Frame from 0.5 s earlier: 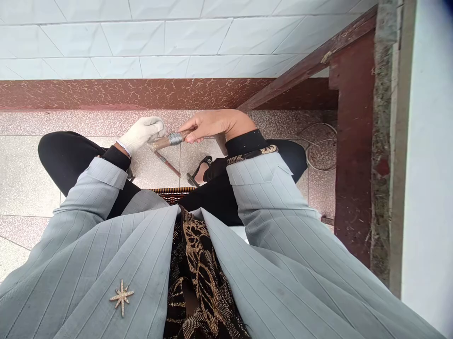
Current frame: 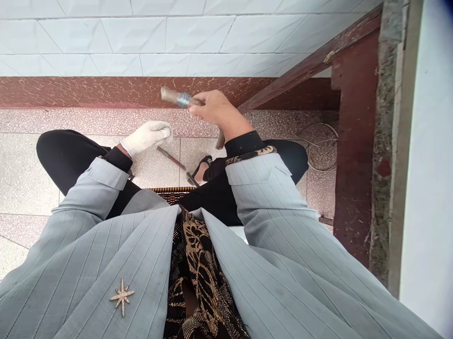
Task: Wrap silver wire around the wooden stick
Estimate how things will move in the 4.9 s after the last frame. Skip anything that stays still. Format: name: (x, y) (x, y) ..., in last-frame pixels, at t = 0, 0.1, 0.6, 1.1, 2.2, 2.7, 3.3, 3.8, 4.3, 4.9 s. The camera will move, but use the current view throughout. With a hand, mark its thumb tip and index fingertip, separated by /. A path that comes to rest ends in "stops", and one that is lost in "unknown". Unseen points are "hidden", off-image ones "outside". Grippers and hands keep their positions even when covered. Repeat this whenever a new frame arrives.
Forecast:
bent wooden stick with silver wire coil: (195, 103) (191, 112) (188, 136) (198, 94) (195, 103) (192, 107) (189, 129) (201, 95) (187, 137) (196, 104)
thin reddish-brown rod: (171, 158) (172, 156) (171, 156) (170, 155) (169, 150) (170, 150) (170, 148) (166, 147) stops
left hand: (172, 133)/(168, 141) (169, 132)/(166, 140) (162, 124)/(160, 131) (172, 128)/(168, 137) (170, 133)/(167, 141) (169, 138)/(165, 144) (164, 138)/(159, 142) (170, 131)/(167, 138) (165, 134)/(161, 139) (172, 129)/(165, 136)
right hand: (183, 110)/(184, 111) (185, 122)/(186, 122) (187, 144)/(180, 146) (188, 92)/(179, 98) (181, 101)/(191, 106) (186, 114)/(185, 115) (183, 141)/(184, 140) (191, 91)/(194, 96) (187, 142)/(185, 144) (188, 112)/(188, 111)

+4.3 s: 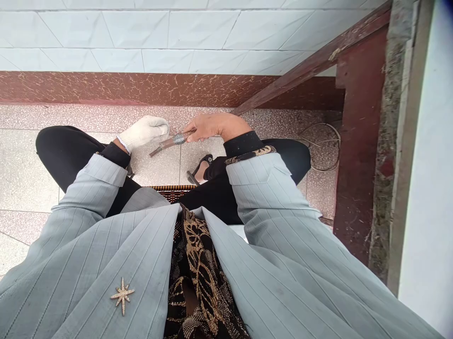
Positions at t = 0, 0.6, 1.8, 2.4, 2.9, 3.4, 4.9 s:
bent wooden stick with silver wire coil: (188, 135) (199, 101) (191, 115) (186, 141) (189, 130) (192, 103) (190, 139)
thin reddish-brown rod: (163, 146) (164, 145) (159, 141) (157, 143) (157, 145) (150, 148) (146, 153)
left hand: (166, 131)/(162, 136) (173, 126)/(166, 133) (165, 117)/(161, 126) (163, 128)/(162, 133) (166, 125)/(164, 130) (175, 137)/(170, 144) (167, 129)/(165, 134)
right hand: (188, 140)/(186, 142) (190, 108)/(190, 108) (185, 125)/(182, 124) (188, 145)/(181, 146) (184, 140)/(178, 139) (171, 128)/(165, 126) (190, 143)/(185, 143)

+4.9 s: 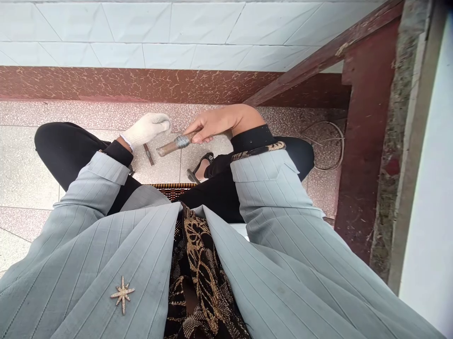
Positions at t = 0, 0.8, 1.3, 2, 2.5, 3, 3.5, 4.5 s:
bent wooden stick with silver wire coil: (192, 137) (192, 108) (191, 127) (191, 119) (190, 123) (192, 105) (189, 134) (191, 121)
right hand: (192, 140)/(187, 141) (188, 116)/(184, 114) (188, 136)/(183, 136) (188, 128)/(187, 127) (186, 131)/(178, 129) (180, 114)/(184, 114) (188, 142)/(181, 143) (190, 130)/(185, 129)

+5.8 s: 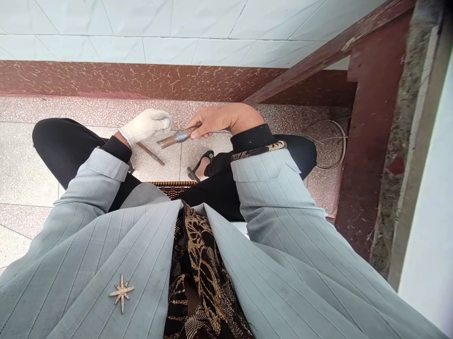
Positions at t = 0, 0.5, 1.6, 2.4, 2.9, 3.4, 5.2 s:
bent wooden stick with silver wire coil: (192, 130) (195, 104) (193, 128) (195, 120) (197, 99) (198, 94) (197, 114)
right hand: (191, 139)/(188, 141) (188, 113)/(188, 114) (189, 139)/(181, 138) (194, 128)/(192, 130) (189, 111)/(180, 107) (186, 101)/(187, 102) (191, 125)/(184, 124)

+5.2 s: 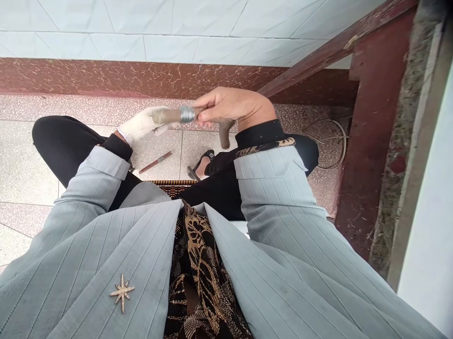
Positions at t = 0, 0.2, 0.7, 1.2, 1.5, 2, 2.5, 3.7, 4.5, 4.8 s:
bent wooden stick with silver wire coil: (198, 113) (205, 83) (194, 128) (201, 119) (203, 89) (193, 130) (201, 107) (197, 122) (194, 128) (195, 127)
thin reddish-brown rod: hidden (157, 164) (160, 167) (161, 166) (161, 166) (161, 165) (162, 164) (163, 164) (171, 160) (171, 160)
right hand: (192, 124)/(185, 123) (200, 89)/(177, 91) (194, 135)/(190, 136) (198, 128)/(190, 128) (192, 93)/(184, 93) (194, 137)/(188, 137) (198, 115)/(194, 117) (190, 131)/(186, 131) (194, 135)/(190, 136) (189, 136)/(183, 137)

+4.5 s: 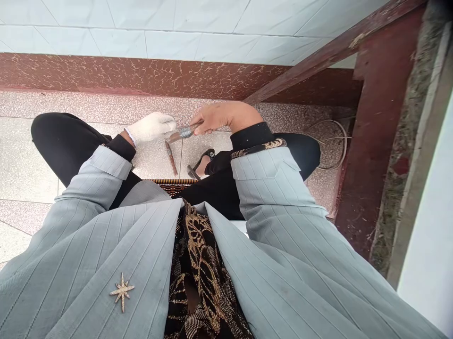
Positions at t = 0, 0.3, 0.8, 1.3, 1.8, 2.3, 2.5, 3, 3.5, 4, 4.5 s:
bent wooden stick with silver wire coil: (195, 126) (196, 126) (204, 87) (197, 118) (196, 122) (208, 88) (197, 121) (195, 129) (203, 89) (196, 125) (202, 95)
thin reddish-brown rod: (171, 158) (171, 159) (174, 159) (173, 156) (173, 155) (173, 149) (172, 148) (173, 148) (174, 144) (170, 144) (174, 140)
left hand: (173, 127)/(165, 132) (173, 121)/(165, 129) (185, 127)/(177, 140) (175, 122)/(168, 134) (175, 111)/(166, 125) (181, 130)/(171, 138) (172, 115)/(166, 127) (171, 96)/(162, 120) (182, 136)/(174, 142) (170, 113)/(164, 125) (185, 131)/(175, 142)
right hand: (195, 134)/(191, 134) (190, 135)/(184, 135) (195, 88)/(187, 90) (197, 126)/(194, 126) (193, 131)/(186, 129) (193, 101)/(189, 95) (198, 129)/(195, 130) (190, 137)/(186, 136) (190, 90)/(189, 93) (194, 133)/(187, 133) (187, 100)/(183, 103)

